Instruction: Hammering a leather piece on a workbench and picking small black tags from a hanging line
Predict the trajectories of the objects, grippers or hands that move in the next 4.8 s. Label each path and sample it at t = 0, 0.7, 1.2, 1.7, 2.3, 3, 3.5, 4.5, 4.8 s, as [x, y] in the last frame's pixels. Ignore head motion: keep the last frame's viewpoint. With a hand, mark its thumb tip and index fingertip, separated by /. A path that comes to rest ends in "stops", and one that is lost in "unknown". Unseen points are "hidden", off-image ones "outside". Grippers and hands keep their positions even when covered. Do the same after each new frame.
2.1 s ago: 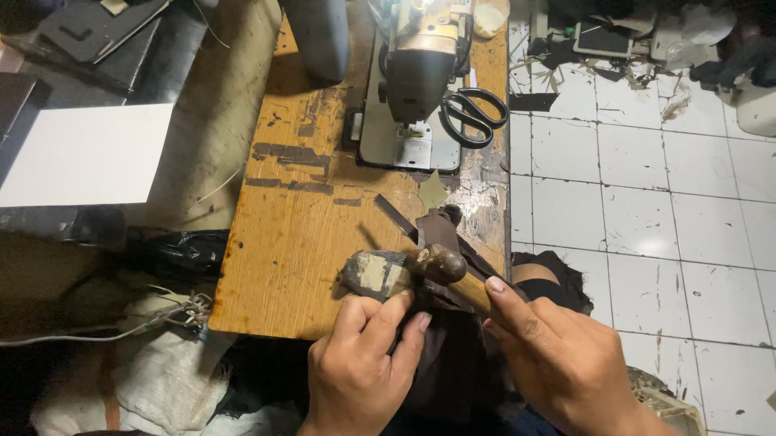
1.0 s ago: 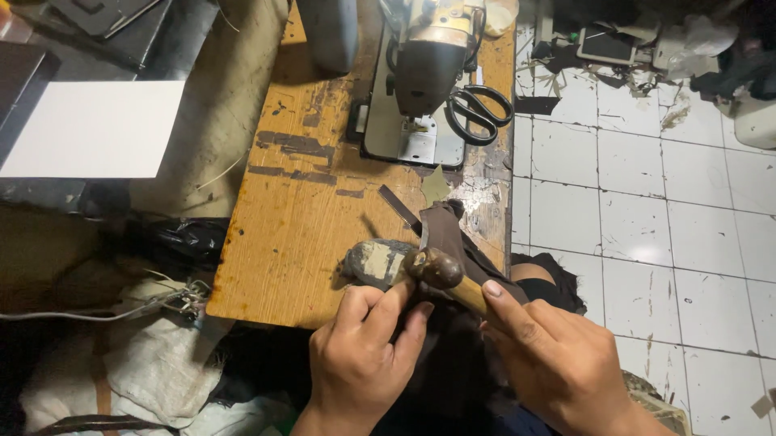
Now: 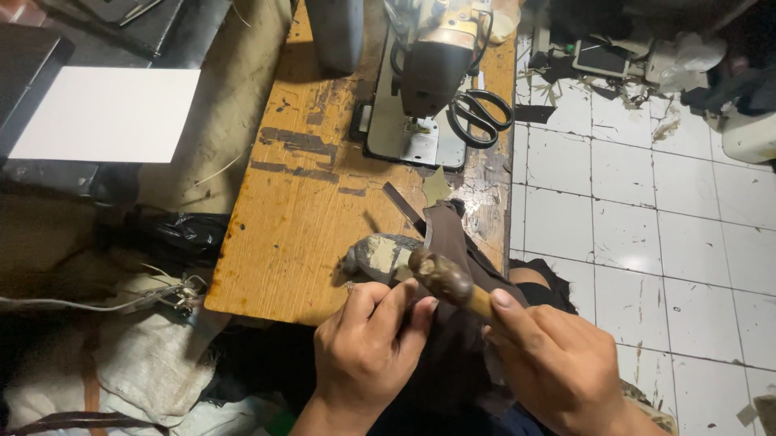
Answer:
wooden-handled hammer: [475, 300] [470, 299] [465, 302] [501, 281] [486, 284] [490, 288] [476, 298] [474, 314] [473, 309]
left hand: [427, 303]/[412, 282] [424, 308]/[411, 294] [423, 309]/[411, 296] [429, 308]/[417, 288] [423, 304]/[401, 297] [427, 305]/[417, 292] [421, 310]/[414, 292] [425, 307]/[390, 298] [426, 305]/[388, 295]
right hand: [495, 326]/[502, 294] [493, 325]/[492, 292] [493, 332]/[490, 299] [518, 317]/[531, 284] [502, 316]/[511, 280] [498, 325]/[514, 285] [494, 329]/[501, 292] [492, 345]/[499, 308] [498, 346]/[502, 306]

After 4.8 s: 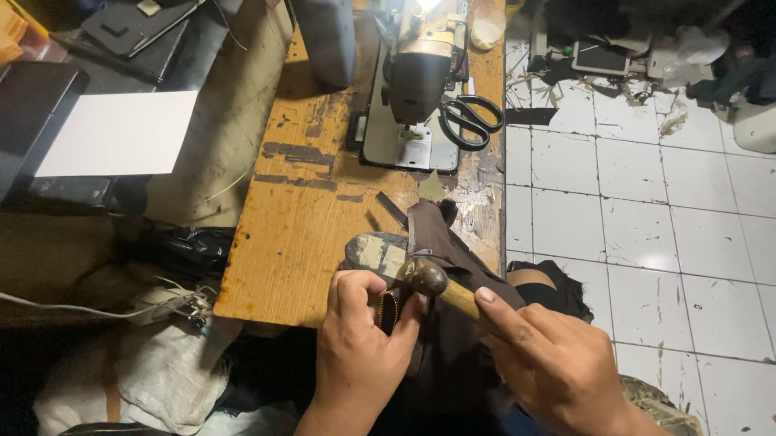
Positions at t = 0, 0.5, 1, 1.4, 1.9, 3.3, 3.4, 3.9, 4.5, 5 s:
wooden-handled hammer: [460, 298] [475, 284] [457, 282] [521, 193] [480, 194] [497, 215] stops
dark brown zippered leather piece: [449, 327] [451, 326] [449, 327] [461, 321] [499, 320] [515, 434] outside outside outside outside
left hand: [417, 298]/[379, 290] [413, 309]/[410, 279] [410, 310]/[410, 280] [407, 323]/[378, 287] [466, 378]/[472, 358] outside outside outside outside outside
right hand: [487, 334]/[486, 294] [490, 317]/[501, 276] [479, 316]/[481, 276] [525, 227]/[527, 199] [491, 219]/[490, 194] outside outside outside outside outside/[470, 435]

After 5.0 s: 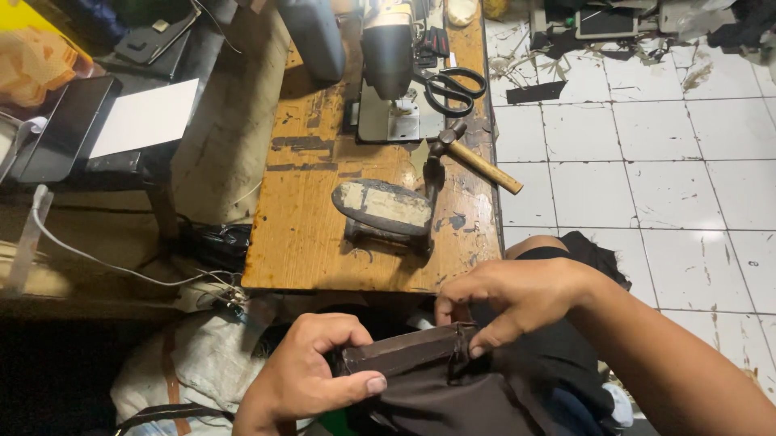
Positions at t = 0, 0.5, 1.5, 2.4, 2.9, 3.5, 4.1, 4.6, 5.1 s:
wooden-handled hammer: [475, 162] [475, 162] [475, 162] [464, 145] [497, 112] [407, 97] [415, 150] [403, 169] [404, 181]
dark brown zippered leather piece: [449, 385] [478, 379] [456, 263] [442, 224] [443, 226] [422, 242] [414, 231] stops
left hand: [384, 380]/[363, 369] [445, 354]/[439, 335] [386, 236]/[379, 212] [386, 214]/[370, 203] [386, 214]/[369, 201] [381, 216]/[369, 197] stops
right hand: [469, 355]/[450, 333] [497, 363]/[444, 315] [418, 207]/[400, 182] [453, 143]/[474, 146] [475, 140]/[496, 149] [391, 151]/[411, 139] [445, 193]/[436, 148] [440, 212]/[424, 163] [439, 217]/[425, 170]

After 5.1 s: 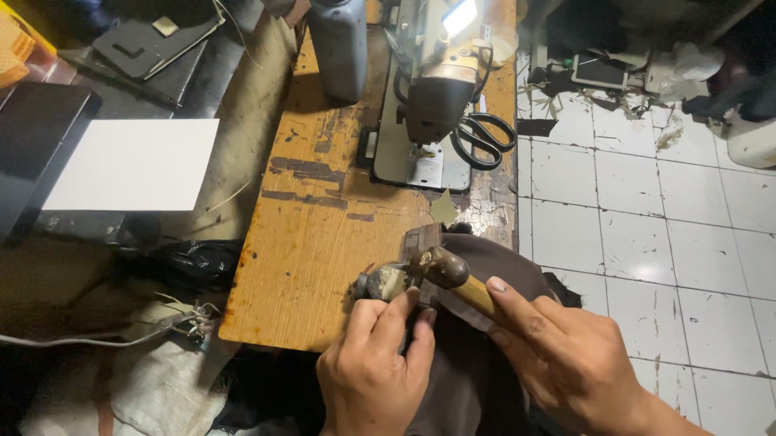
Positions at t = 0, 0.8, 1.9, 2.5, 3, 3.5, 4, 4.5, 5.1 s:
wooden-handled hammer: [475, 294] [470, 298] [469, 307] [470, 306] [475, 318] [470, 315] [469, 325] stops
dark brown zippered leather piece: [469, 346] [470, 344] [466, 348] [466, 349] [466, 351] [465, 351] [463, 357] [461, 362] [463, 366]
left hand: [424, 314]/[415, 290] [426, 316]/[416, 301] [424, 319]/[410, 306] [423, 321]/[412, 304] [425, 325]/[410, 305] [423, 324]/[412, 305] [420, 327]/[410, 307] [420, 334]/[410, 316] [414, 335]/[409, 315]
right hand: [499, 329]/[499, 282] [494, 330]/[491, 288] [493, 339]/[491, 294] [498, 340]/[497, 294] [495, 350]/[497, 303] [494, 346]/[490, 303] [489, 351]/[487, 313] [487, 352]/[485, 316] [494, 353]/[489, 316]

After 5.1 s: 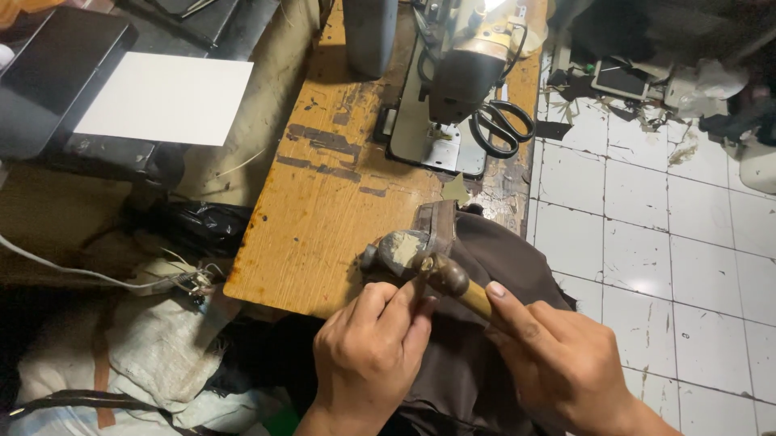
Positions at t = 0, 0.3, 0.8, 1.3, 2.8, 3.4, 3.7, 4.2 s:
wooden-handled hammer: [477, 299] [513, 274] [483, 273] [482, 276] [492, 271] [494, 276] [487, 279] [492, 265]
dark brown zippered leather piece: [467, 334] [473, 331] [473, 316] [472, 313] [478, 311] [477, 311] [476, 309] [479, 302]
left hand: [420, 302]/[417, 282] [425, 291]/[425, 270] [429, 291]/[425, 269] [429, 292]/[424, 280] [443, 285]/[438, 264] [433, 306]/[428, 279] [435, 305]/[431, 276] [440, 284]/[438, 262]
right hand: [497, 327]/[496, 288] [526, 314]/[539, 270] [502, 305]/[507, 265] [504, 307]/[506, 267] [510, 310]/[511, 264] [513, 313]/[515, 266] [508, 319]/[509, 274] [509, 307]/[513, 259]

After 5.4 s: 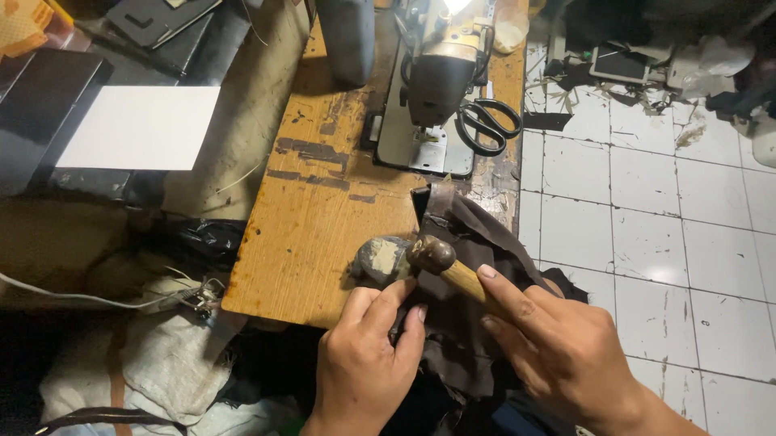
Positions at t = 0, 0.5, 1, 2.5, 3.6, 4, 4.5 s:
wooden-handled hammer: [466, 280] [483, 270] [470, 271] [473, 272] [468, 269] [466, 269] [462, 279]
dark brown zippered leather piece: [458, 310] [463, 297] [460, 300] [454, 294] [451, 291] [452, 292] [453, 297]
left hand: [415, 311]/[412, 278] [421, 292]/[416, 265] [417, 308]/[412, 280] [421, 333]/[391, 289] [418, 302]/[406, 277] stops
right hand: [492, 321]/[488, 272] [499, 314]/[506, 260] [491, 307]/[490, 263] [493, 312]/[491, 266] [493, 303]/[487, 258] [491, 309]/[485, 261] [492, 318]/[484, 268]

